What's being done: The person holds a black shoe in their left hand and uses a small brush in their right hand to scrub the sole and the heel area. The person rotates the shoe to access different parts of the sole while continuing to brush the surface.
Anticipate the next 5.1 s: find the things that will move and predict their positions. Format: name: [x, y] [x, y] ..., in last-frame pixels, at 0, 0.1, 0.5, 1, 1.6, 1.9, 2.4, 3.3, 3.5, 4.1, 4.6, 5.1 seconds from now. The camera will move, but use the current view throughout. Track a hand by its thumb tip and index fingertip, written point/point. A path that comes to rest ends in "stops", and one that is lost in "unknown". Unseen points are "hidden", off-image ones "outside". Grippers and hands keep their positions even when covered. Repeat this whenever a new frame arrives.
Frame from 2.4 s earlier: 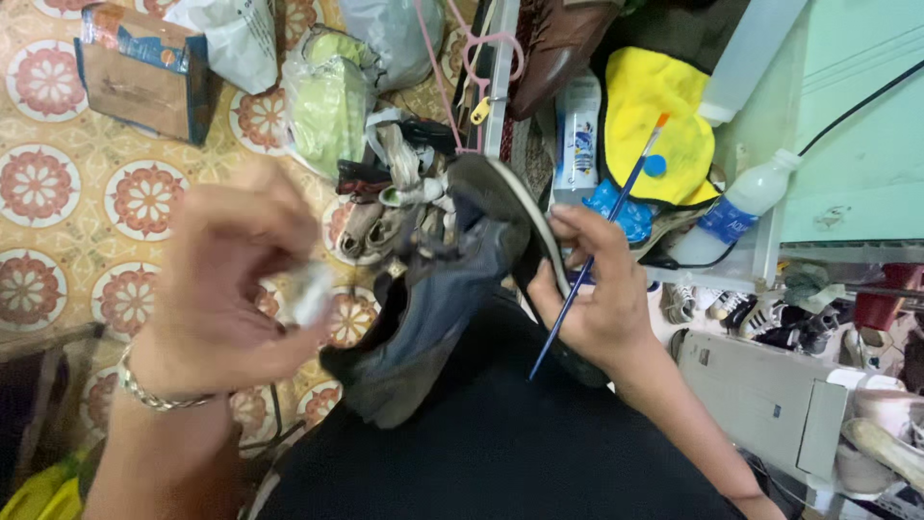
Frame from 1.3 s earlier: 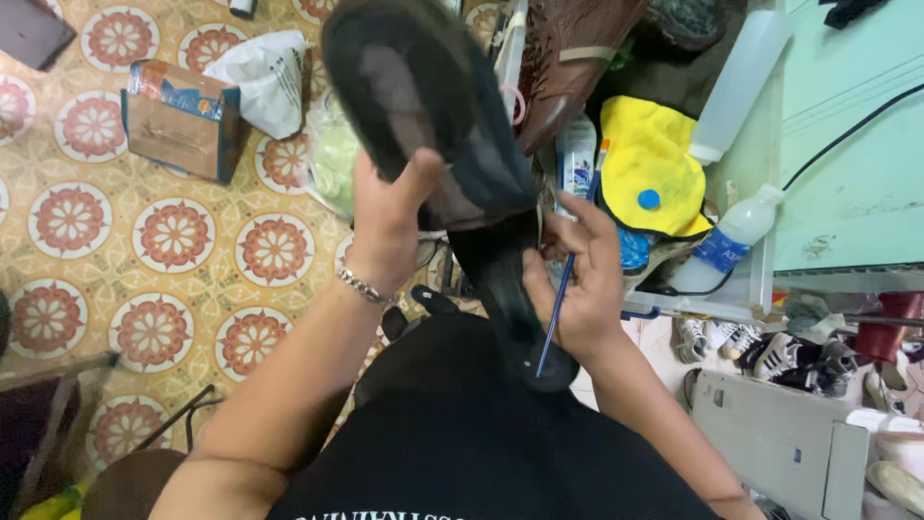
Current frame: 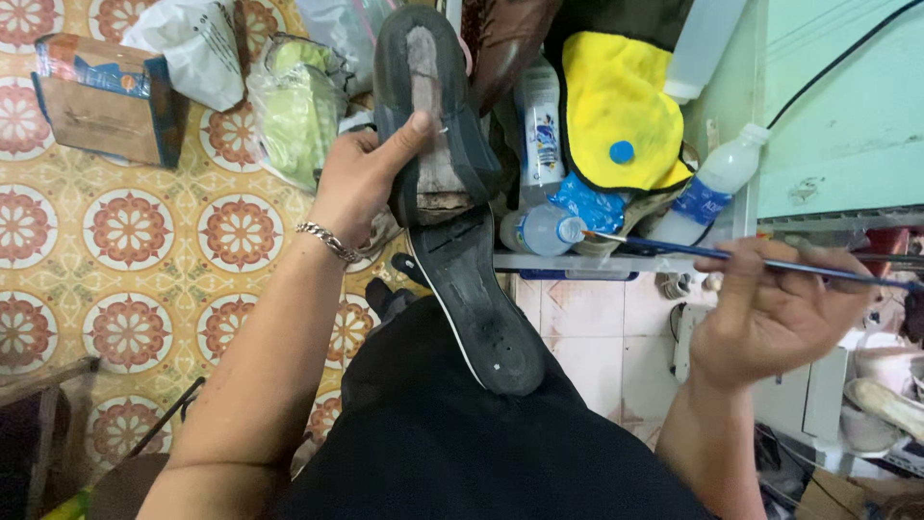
black shoe with peeled sole: [443, 188] [444, 189] [446, 194] [448, 194] [455, 197] [462, 204] [469, 207] [470, 190] [472, 191] [464, 198] [474, 200] [471, 211]
blue brush with orange bristles: [751, 260] [750, 255] [680, 236] [653, 217] [725, 265] [635, 300] [549, 327] [523, 319] [518, 328] [559, 325] [558, 343] [579, 340]
left hand: [426, 120]/[387, 167] [426, 109]/[368, 162] [428, 101]/[366, 155] [439, 102]/[375, 152] [450, 112]/[443, 125] [465, 116]/[385, 144] [475, 129]/[432, 145] [508, 123]/[452, 125] [506, 126]/[449, 125] [507, 134]/[437, 152] [496, 138]/[428, 94] [493, 134]/[414, 155]
right hand: [748, 241]/[810, 256] [725, 235]/[834, 249] [611, 226]/[638, 219] [589, 222]/[615, 216] [773, 254]/[801, 286] [630, 280]/[662, 304] [514, 297]/[543, 320] [499, 293]/[527, 321] [499, 307]/[525, 338] [548, 304]/[578, 334] [545, 329]/[582, 352] [553, 316]/[591, 339]

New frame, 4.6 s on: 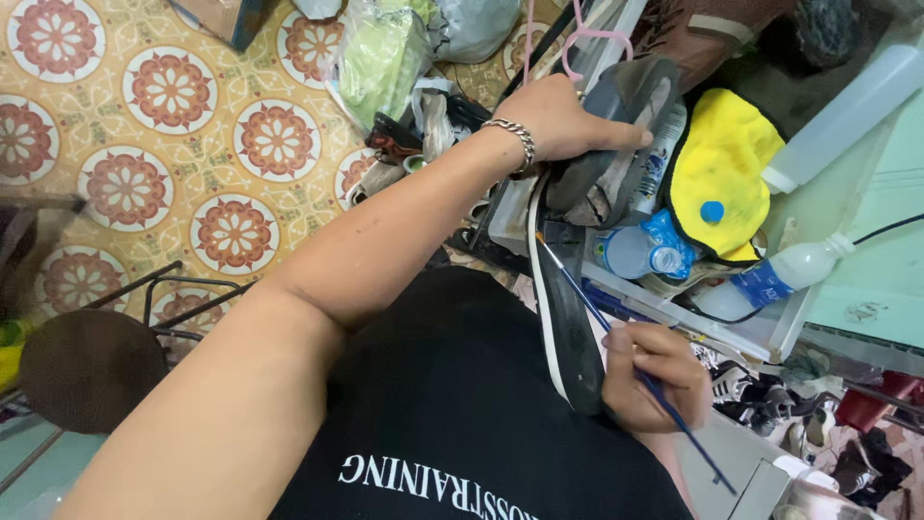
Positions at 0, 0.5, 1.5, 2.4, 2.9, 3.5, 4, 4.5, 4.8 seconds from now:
black shoe with peeled sole: [580, 192] [583, 199] [584, 197] [585, 196] [585, 193] [565, 200] [547, 202] [559, 200] [545, 192]
blue brush with orange bristles: [625, 350] [650, 354] [648, 332] [697, 353] [702, 374] [847, 347] [759, 302] [795, 314] [832, 353]
left hand: [646, 140]/[576, 78] [638, 137]/[557, 125] [632, 134]/[550, 123] [632, 135]/[550, 124] [626, 133]/[546, 122] [584, 123]/[540, 154] [555, 126]/[532, 159] [584, 167]/[549, 152] [504, 188]/[521, 165]
right hand: [616, 332]/[647, 366] [631, 323]/[663, 356] [618, 312]/[654, 331] [668, 324]/[702, 348] [663, 344]/[698, 363] [818, 307]/[877, 352] [695, 259]/[720, 281] [728, 258]/[748, 275] [814, 316]/[843, 347]

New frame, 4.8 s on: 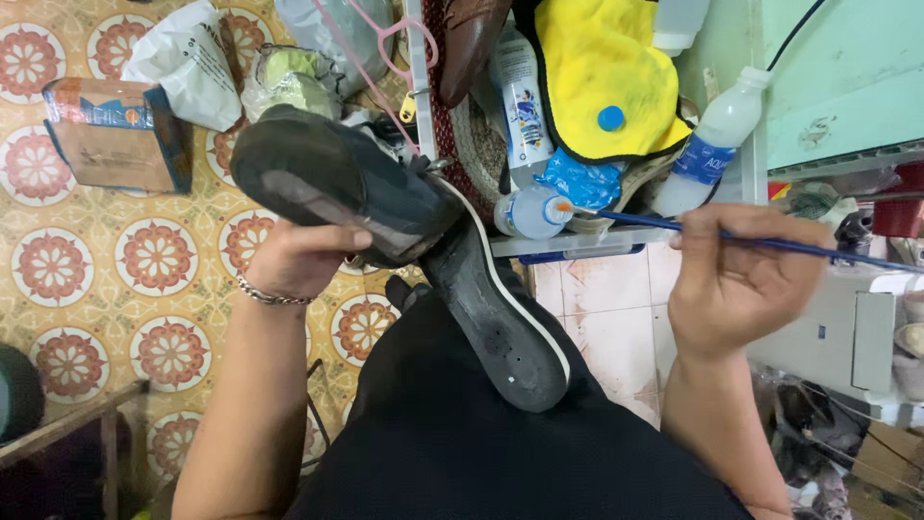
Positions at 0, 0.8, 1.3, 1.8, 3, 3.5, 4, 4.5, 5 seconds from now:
black shoe with peeled sole: [407, 220] [403, 220] [396, 223] [398, 232] [414, 217] [435, 212] [440, 203] stops
blue brush with orange bristles: [736, 237] [603, 304] [562, 319] [543, 313] [605, 308] [650, 300] [713, 247] [685, 215] [715, 225]
left hand: [366, 239]/[366, 212] [358, 226]/[374, 179] [343, 261]/[357, 211] [350, 280]/[354, 221] [370, 247]/[384, 214] [412, 192]/[411, 169] [423, 149]/[411, 137] [426, 146]/[416, 128] [430, 142]/[419, 126]
right hand: [703, 207]/[742, 226] [545, 279]/[577, 308] [524, 312]/[525, 308] [509, 305]/[529, 305] [577, 292]/[597, 310] [614, 302]/[642, 306] [649, 211]/[684, 224] [600, 195]/[621, 201] [754, 193]/[772, 221]

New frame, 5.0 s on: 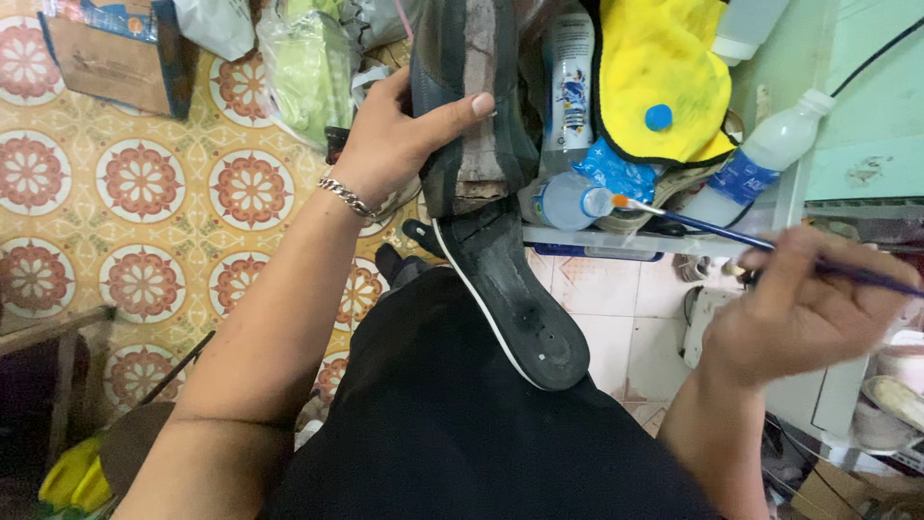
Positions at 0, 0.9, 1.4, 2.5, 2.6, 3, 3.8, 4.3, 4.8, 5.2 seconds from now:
blue brush with orange bristles: [765, 247] [641, 270] [611, 276] [626, 282] [657, 277] [651, 286] [647, 288] [649, 283] [627, 279] [617, 279]
right hand: [814, 221]/[831, 253] [600, 242]/[596, 262] [574, 257]/[593, 270] [589, 261]/[613, 268] [623, 248]/[647, 265] [620, 256]/[644, 276] [609, 259]/[634, 280] [615, 252]/[641, 273] [592, 254]/[627, 271] [576, 258]/[608, 269]

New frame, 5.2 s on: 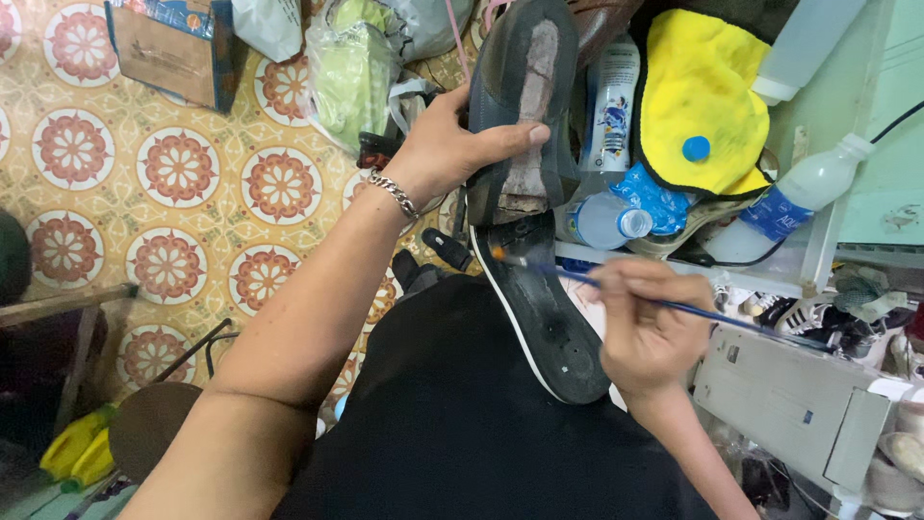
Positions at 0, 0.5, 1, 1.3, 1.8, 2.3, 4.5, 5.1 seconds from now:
black shoe with peeled sole: [521, 188] [518, 189] [517, 188] [479, 195] [467, 208] [468, 207] [477, 212] [470, 208]
blue brush with orange bristles: [650, 298] [800, 286] [737, 243] [730, 236] [812, 285] [636, 333] outside [659, 510]
left hand: [541, 135]/[523, 109] [536, 133]/[517, 108] [537, 142]/[506, 121] [477, 158]/[438, 140] [463, 189]/[452, 162] [468, 185]/[457, 164] stops
right hand: [609, 274]/[642, 287] [845, 263]/[878, 296] [658, 212]/[682, 222] [659, 207]/[681, 219] [817, 249]/[847, 277] [648, 325]/[665, 349] outside outside/[682, 471]

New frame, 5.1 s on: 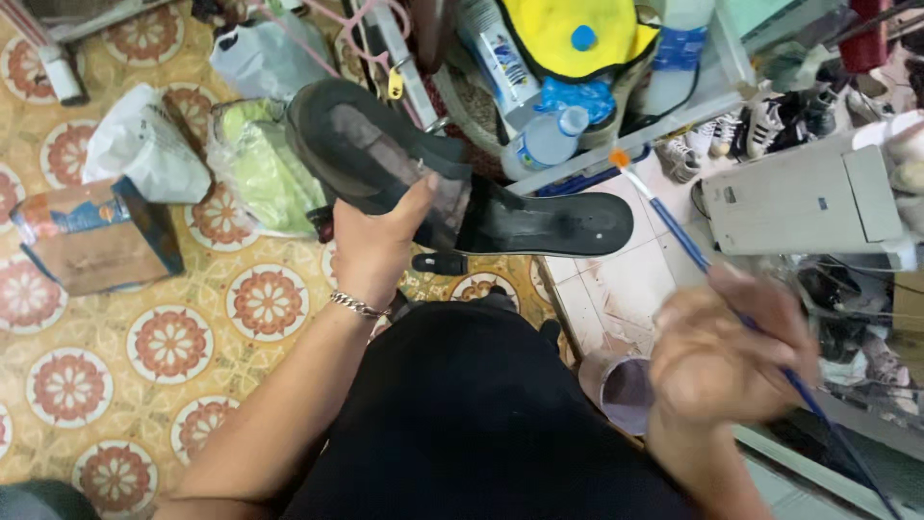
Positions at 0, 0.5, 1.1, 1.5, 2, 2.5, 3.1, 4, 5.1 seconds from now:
blue brush with orange bristles: [744, 318] [632, 251] [662, 282] [608, 247] [635, 259] [664, 278] [648, 250] [664, 276] [676, 250]
left hand: [433, 178]/[405, 167] [443, 180]/[396, 154] [439, 179]/[389, 152] [438, 177]/[383, 150] [441, 177]/[396, 155] [440, 179]/[398, 155] stops
right hand: [789, 340]/[741, 277] [602, 236]/[614, 242] [628, 253]/[644, 274] [574, 223]/[588, 241] [598, 233]/[615, 245] [616, 241]/[632, 270] [601, 219]/[617, 236] [616, 241]/[627, 258] [628, 219]/[640, 244]

